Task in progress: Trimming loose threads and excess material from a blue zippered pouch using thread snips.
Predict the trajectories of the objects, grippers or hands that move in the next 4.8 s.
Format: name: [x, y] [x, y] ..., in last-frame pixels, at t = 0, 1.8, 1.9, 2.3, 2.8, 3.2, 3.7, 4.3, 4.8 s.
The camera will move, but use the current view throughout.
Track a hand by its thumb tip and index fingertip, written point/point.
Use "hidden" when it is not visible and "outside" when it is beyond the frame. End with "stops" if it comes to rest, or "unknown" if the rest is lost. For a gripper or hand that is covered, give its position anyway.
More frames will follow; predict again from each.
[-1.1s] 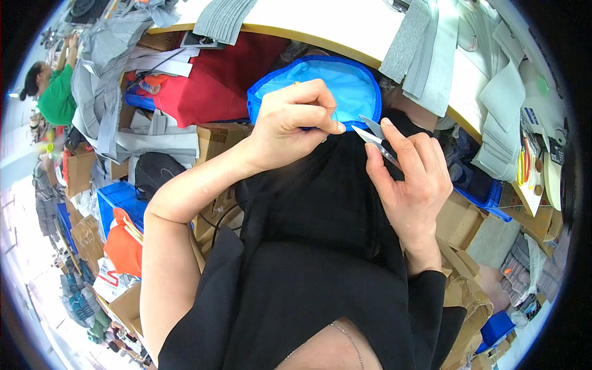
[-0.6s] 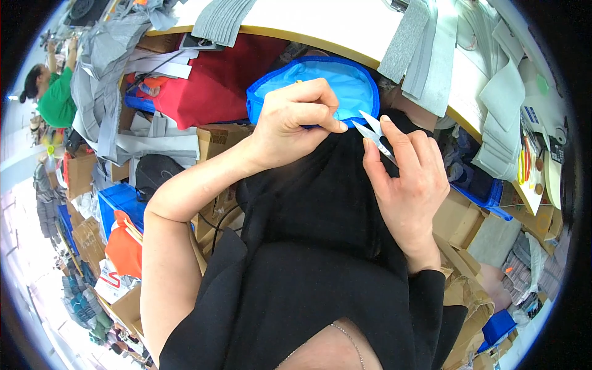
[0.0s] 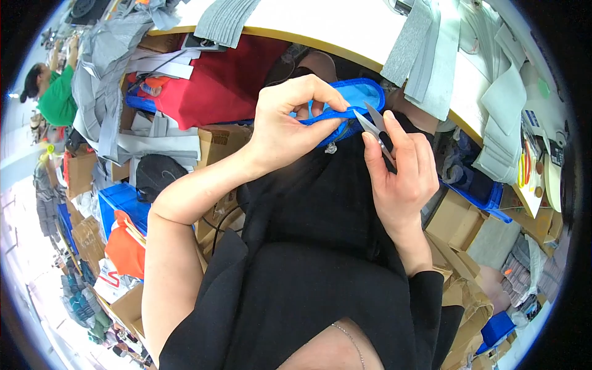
blue zippered pouch: [340, 109] [324, 149] [325, 151] [320, 152] [327, 161] [328, 165] [318, 158] [318, 160] [324, 155]
metal thread snips: [379, 132] [387, 126] [385, 123] [360, 148] [372, 134] [373, 137] [364, 156] [362, 153] [375, 136]
left hand: [334, 118]/[339, 108] [344, 137]/[344, 114] [343, 137]/[344, 114] [339, 136]/[339, 111] [344, 161]/[351, 129] [340, 163]/[347, 133] [338, 151]/[342, 125] [341, 147]/[343, 125] [351, 140]/[352, 118]
right hand: [369, 137]/[389, 115] [371, 134]/[372, 133] [370, 133]/[369, 134] [368, 146]/[368, 131] [362, 149]/[364, 152] [360, 149]/[358, 155] [366, 154]/[366, 143] [356, 155]/[372, 154] [366, 143]/[365, 145]

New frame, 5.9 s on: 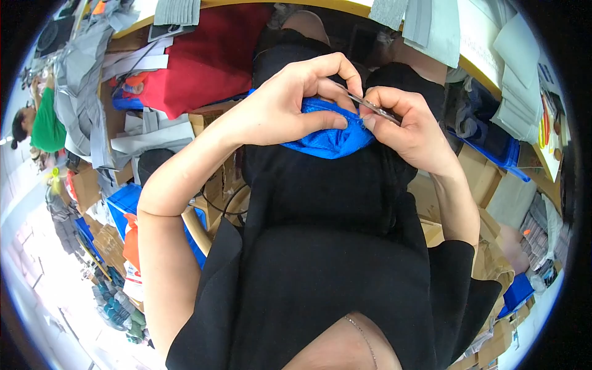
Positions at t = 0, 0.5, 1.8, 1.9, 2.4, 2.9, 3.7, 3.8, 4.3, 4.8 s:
blue zippered pouch: [328, 133] [329, 135] [342, 132] [340, 130] [334, 130] [327, 126] [335, 125] [336, 125] [338, 133] [335, 117]
metal thread snips: [372, 106] [371, 108] [384, 81] [390, 82] [388, 92] [381, 106] [357, 121] [357, 122] [383, 90] [405, 69]
left hand: [346, 126]/[357, 93] [352, 137]/[353, 95] [350, 125]/[342, 91] [351, 120]/[340, 88] [354, 115]/[354, 92] [350, 109]/[346, 106] [351, 121]/[352, 110] [351, 123]/[352, 112] [354, 133]/[355, 125] [350, 86]/[358, 84]
right hand: [366, 122]/[366, 121] [366, 121]/[367, 123] [369, 99]/[369, 109] [372, 98]/[371, 103] [375, 104]/[380, 111] [374, 106]/[376, 94] [371, 118]/[373, 102] [371, 118]/[375, 103] [368, 112]/[369, 116] [388, 77]/[388, 73]

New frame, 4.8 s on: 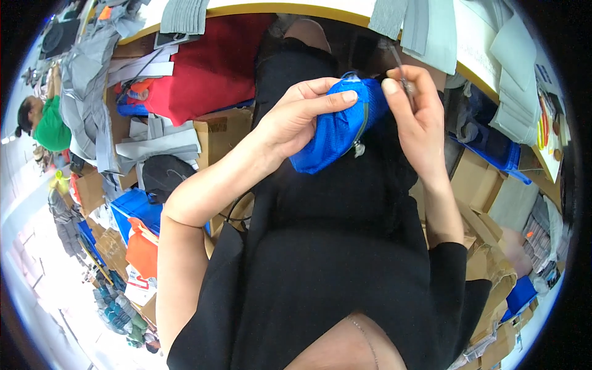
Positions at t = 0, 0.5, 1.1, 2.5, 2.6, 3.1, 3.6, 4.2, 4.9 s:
blue zippered pouch: [337, 125] [328, 122] [330, 134] [325, 122] [327, 123] [327, 119] [327, 120] [326, 111] [324, 130]
metal thread snips: [403, 77] [379, 95] [369, 94] [375, 98] [373, 97] [379, 101] [371, 98] [383, 92] [379, 84]
left hand: [350, 95]/[358, 93] [337, 87]/[347, 81] [350, 101]/[360, 97] [348, 96]/[354, 90] [351, 95]/[359, 89] [353, 94]/[362, 82] [349, 92]/[359, 82] [336, 85]/[347, 76] [353, 111]/[363, 99]
right hand: [387, 86]/[388, 81] [373, 107]/[386, 80] [371, 106]/[381, 77] [372, 108]/[382, 79] [374, 104]/[383, 78] [374, 105]/[378, 88] [368, 106]/[376, 85] [379, 104]/[388, 83] [379, 96]/[386, 76]

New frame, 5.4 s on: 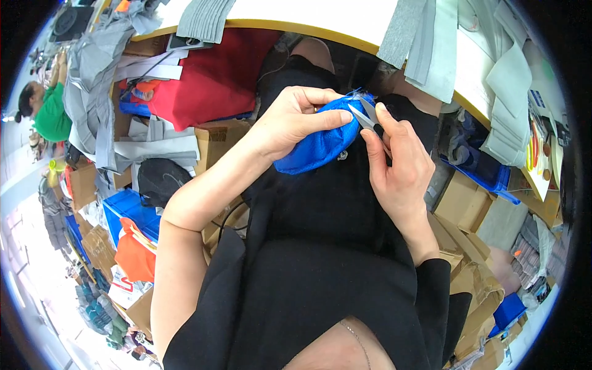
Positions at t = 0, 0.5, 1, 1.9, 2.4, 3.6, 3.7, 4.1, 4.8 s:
blue zippered pouch: [324, 139] [323, 137] [320, 141] [322, 140] [325, 135] [318, 141] [318, 142] [317, 158] [321, 144]
metal thread snips: [373, 123] [379, 116] [366, 123] [368, 121] [391, 113] [371, 124] [372, 122] [373, 132] [469, 133]
left hand: [348, 118]/[354, 109] [348, 117]/[355, 108] [343, 122]/[351, 113] [350, 120]/[358, 111] [343, 118]/[352, 109] [343, 125]/[350, 116] [341, 127]/[350, 117] [349, 147]/[359, 133] [337, 129]/[346, 128]
right hand: [367, 134]/[380, 108] [370, 128]/[385, 103] [364, 131]/[375, 106] [364, 129]/[370, 114] [389, 126]/[399, 108] [370, 132]/[379, 111] [370, 132]/[379, 111] [364, 131]/[368, 118] [445, 130]/[432, 159]

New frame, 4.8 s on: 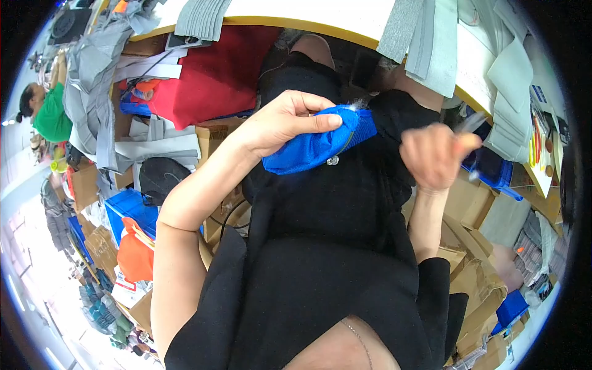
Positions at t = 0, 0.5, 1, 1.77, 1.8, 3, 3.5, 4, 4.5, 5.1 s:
blue zippered pouch: [319, 141] [322, 148] [323, 141] [334, 144] [334, 141] [339, 123] [300, 142] [329, 136] [337, 135] [338, 123]
metal thread snips: [469, 127] [379, 116] [370, 128] [394, 108] [395, 107] [407, 87] [389, 110] [417, 133] [442, 119] [444, 118]
left hand: [335, 125]/[345, 124] [336, 136]/[347, 131] [342, 122]/[347, 115] [350, 119]/[354, 119] [349, 116]/[354, 115] [320, 169]/[330, 137] [295, 81]/[316, 104] [333, 120]/[337, 106] [284, 74]/[307, 69] [303, 100]/[313, 85]
right hand: [445, 124]/[433, 154] [360, 123]/[362, 124] [357, 129]/[366, 123] [377, 117]/[377, 125] [376, 118]/[376, 126] [389, 94]/[382, 96] [343, 140]/[375, 129] [379, 132]/[405, 141] [432, 118]/[406, 118] [412, 118]/[410, 110]

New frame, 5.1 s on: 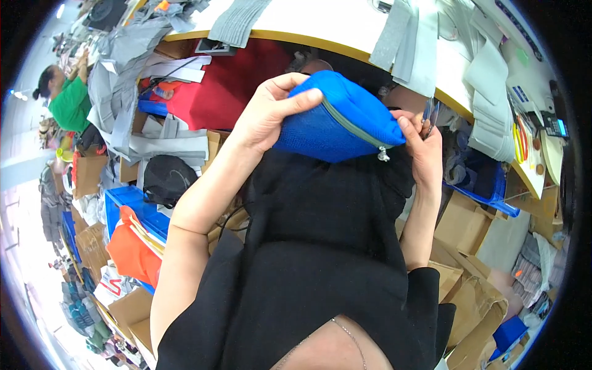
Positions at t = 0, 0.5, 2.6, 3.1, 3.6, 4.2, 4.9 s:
blue zippered pouch: [338, 118] [336, 124] hidden [338, 117] [335, 127] [337, 128] [369, 129]
metal thread snips: [429, 118] [383, 122] [377, 123] [373, 123] [369, 124] [384, 129] [343, 158]
left hand: [310, 89]/[318, 82] [343, 126]/[345, 112] unknown
right hand: [401, 119]/[400, 115] [376, 127]/[390, 120] [368, 131]/[386, 112] unknown

